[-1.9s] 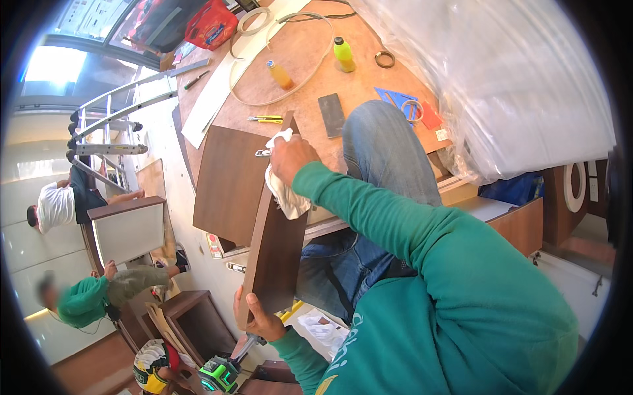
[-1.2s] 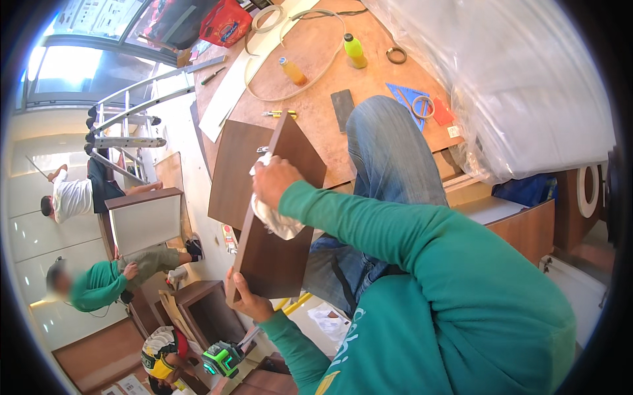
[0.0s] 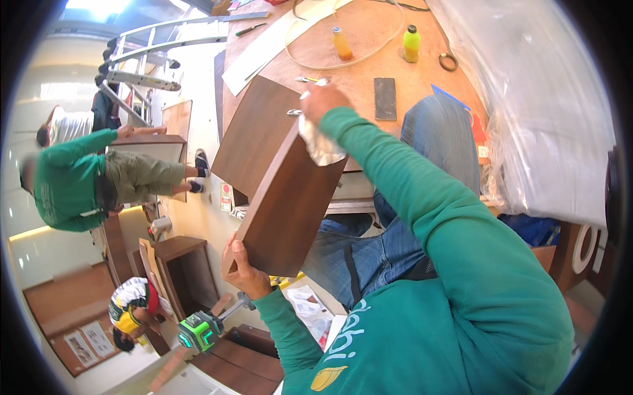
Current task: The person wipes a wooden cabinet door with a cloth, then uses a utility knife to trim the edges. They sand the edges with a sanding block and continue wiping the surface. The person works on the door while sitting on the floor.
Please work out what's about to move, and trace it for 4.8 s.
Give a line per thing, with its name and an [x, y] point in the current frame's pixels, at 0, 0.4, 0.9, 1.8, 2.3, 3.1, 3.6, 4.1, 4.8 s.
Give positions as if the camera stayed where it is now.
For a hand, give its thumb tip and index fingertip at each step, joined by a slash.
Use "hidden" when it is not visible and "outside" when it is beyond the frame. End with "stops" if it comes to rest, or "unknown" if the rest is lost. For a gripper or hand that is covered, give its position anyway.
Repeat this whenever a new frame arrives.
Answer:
brown cabinet door with hinges: [289, 202] [292, 200] [295, 161] [280, 178] [299, 197] [299, 183] [299, 184] [309, 184] [302, 187]
white cloth: [320, 140] [350, 112] [260, 206] [269, 211] [321, 143] [348, 118] [347, 117] [387, 92] [342, 89]
left hand: [233, 243]/[235, 233] [256, 247]/[251, 239] [218, 225]/[220, 217] [198, 216]/[205, 212] [242, 242]/[239, 234] [243, 248]/[238, 238] [244, 250]/[239, 240] [261, 247]/[253, 238] [263, 246]/[255, 238]
right hand: [308, 102]/[310, 95] [336, 75]/[344, 70] [243, 190]/[250, 171] [275, 202]/[277, 191] [322, 108]/[328, 103] [336, 77]/[328, 85] [337, 76]/[331, 86] [331, 80]/[350, 68] [339, 88]/[343, 85]

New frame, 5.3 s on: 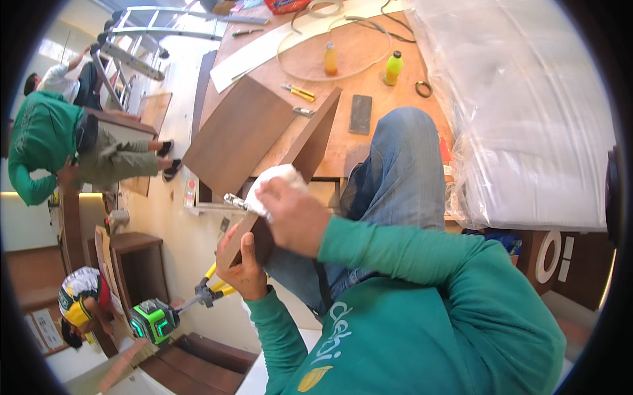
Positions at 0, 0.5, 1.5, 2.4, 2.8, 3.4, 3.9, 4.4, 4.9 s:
brown cabinet door with hinges: [302, 158] [265, 199] [272, 200] [265, 214] [278, 190] [283, 194] [285, 188] [287, 180] [275, 199]
white cloth: [269, 185] [315, 133] [299, 193] [282, 214] [245, 249] [229, 258] [247, 236] [252, 224] [305, 172]
left hand: [245, 231]/[236, 224] [255, 225]/[241, 220] [257, 228]/[242, 219] [258, 231]/[243, 221] [256, 233]/[243, 220] [254, 244]/[240, 234] [262, 239]/[248, 230] [264, 235]/[248, 230] [220, 241]/[228, 225]
right hand: [272, 216]/[262, 193] [306, 127]/[305, 117] [275, 173]/[281, 149] [272, 202]/[267, 190] [248, 254]/[238, 242] [240, 277]/[229, 267] [258, 249]/[246, 237] [262, 231]/[251, 221] [283, 158]/[280, 139]

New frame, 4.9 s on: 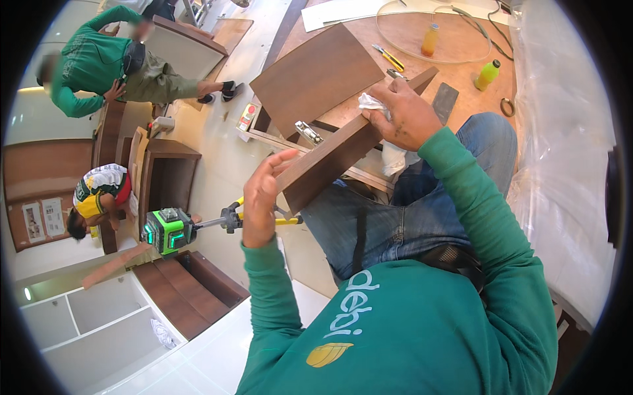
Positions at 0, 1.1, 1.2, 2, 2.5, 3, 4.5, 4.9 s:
brown cabinet door with hinges: [346, 148] [339, 143] [335, 141] [339, 140] [333, 140] [345, 138] [331, 143] [333, 139]
white cloth: [386, 133] [374, 134] [374, 135] [372, 136] [369, 136] [367, 134] [362, 130] [365, 127]
left hand: [282, 169]/[293, 155] [274, 115]/[266, 123] [267, 108]/[255, 118] [299, 133]/[289, 138] [254, 103]/[248, 117] [328, 136]/[327, 124] [270, 170]/[261, 157] [292, 170]/[280, 155]
right hand: [370, 110]/[372, 92] [358, 103]/[361, 85] [358, 105]/[362, 86] [356, 103]/[362, 86] stops

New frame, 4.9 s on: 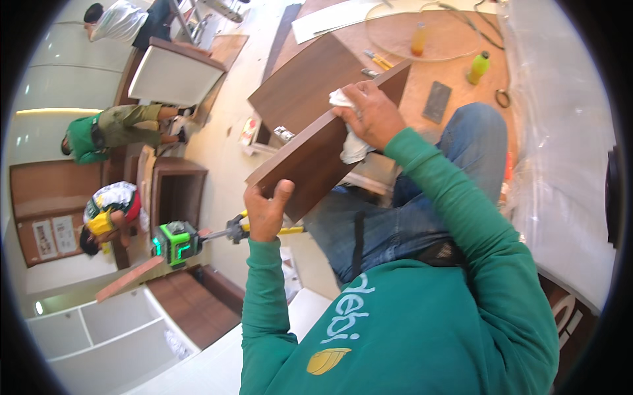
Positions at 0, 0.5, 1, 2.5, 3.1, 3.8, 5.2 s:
brown cabinet door with hinges: [321, 148] [333, 145] [351, 138] [294, 157] [290, 161] [299, 161] [298, 169]
white cloth: [352, 133] [266, 189] [290, 183] [314, 142] [312, 140] [320, 113] [293, 140]
left hand: [284, 181]/[274, 167] [292, 185]/[284, 168] [307, 189]/[301, 176] [253, 153]/[242, 155] [240, 158]/[239, 153] [231, 138]/[234, 130] [257, 142]/[252, 136]
right hand: [338, 110]/[343, 93] [267, 203]/[262, 189] [299, 193]/[290, 177] [275, 116]/[277, 100] [270, 114]/[272, 96] [269, 100]/[274, 75] [256, 129]/[250, 113]

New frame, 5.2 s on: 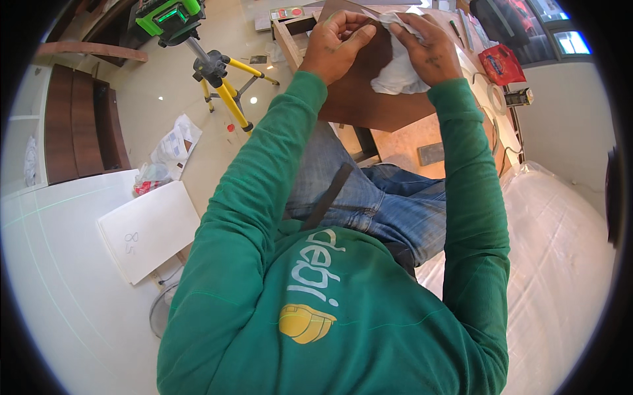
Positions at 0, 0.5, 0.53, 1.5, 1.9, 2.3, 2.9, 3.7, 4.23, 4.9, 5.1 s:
brown cabinet door with hinges: [366, 84] [363, 85] [360, 88] [423, 91] [382, 79] [412, 87] [420, 96] [395, 86] [387, 79] [387, 84] [394, 85]
white cloth: [399, 67] [388, 61] [386, 58] [419, 74] [446, 95] [428, 47] [429, 70] [450, 109] [433, 159] [443, 162] [443, 162]
left hand: [376, 32]/[369, 23] [371, 39]/[363, 28] [370, 38]/[363, 28] [347, 38]/[343, 31] [352, 40]/[348, 31] [352, 46]/[345, 38] [349, 42]/[346, 34] [352, 21]/[342, 36] outside/[343, 3] [360, 2]/[345, 9] [362, 26]/[344, 23]
right hand: [397, 29]/[402, 16] [382, 28]/[383, 13] [379, 25]/[380, 10] [376, 48]/[378, 30] [408, 58]/[411, 53] [371, 50]/[375, 36] [386, 62]/[390, 46] [422, 84]/[427, 82] [436, 144]/[437, 148] [445, 82]/[434, 86] [453, 94]/[439, 92]

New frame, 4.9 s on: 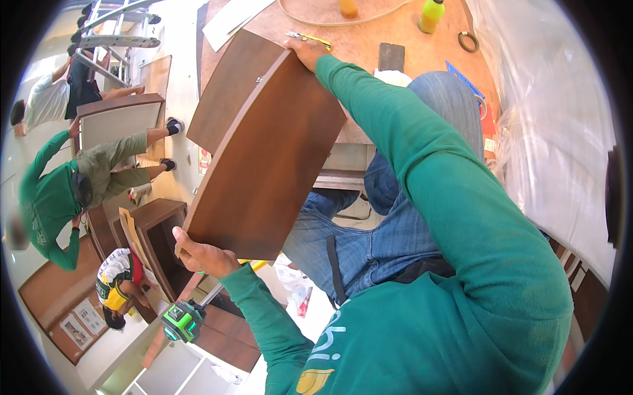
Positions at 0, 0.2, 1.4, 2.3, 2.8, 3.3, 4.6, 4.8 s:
brown cabinet door with hinges: [265, 163] [265, 165] [301, 151] [308, 129] [305, 141] [313, 95] [310, 87] [309, 85]
white cloth: [393, 78] [393, 78] [393, 78] [393, 78] [393, 78] [383, 100] [457, 112] [457, 112]
left hand: [174, 229]/[183, 225] [193, 246]/[195, 236] [168, 206]/[174, 181] [311, 256]/[279, 206] [286, 158]/[267, 151] [285, 151]/[265, 150] [303, 115]/[291, 96] [305, 116]/[290, 97]
right hand: [284, 43]/[295, 47] [300, 39]/[303, 46] [412, 147]/[364, 87] [270, 138]/[279, 126] [287, 123]/[303, 118] [378, 119]/[385, 83] [362, 61]/[366, 51] [320, 57]/[323, 45]

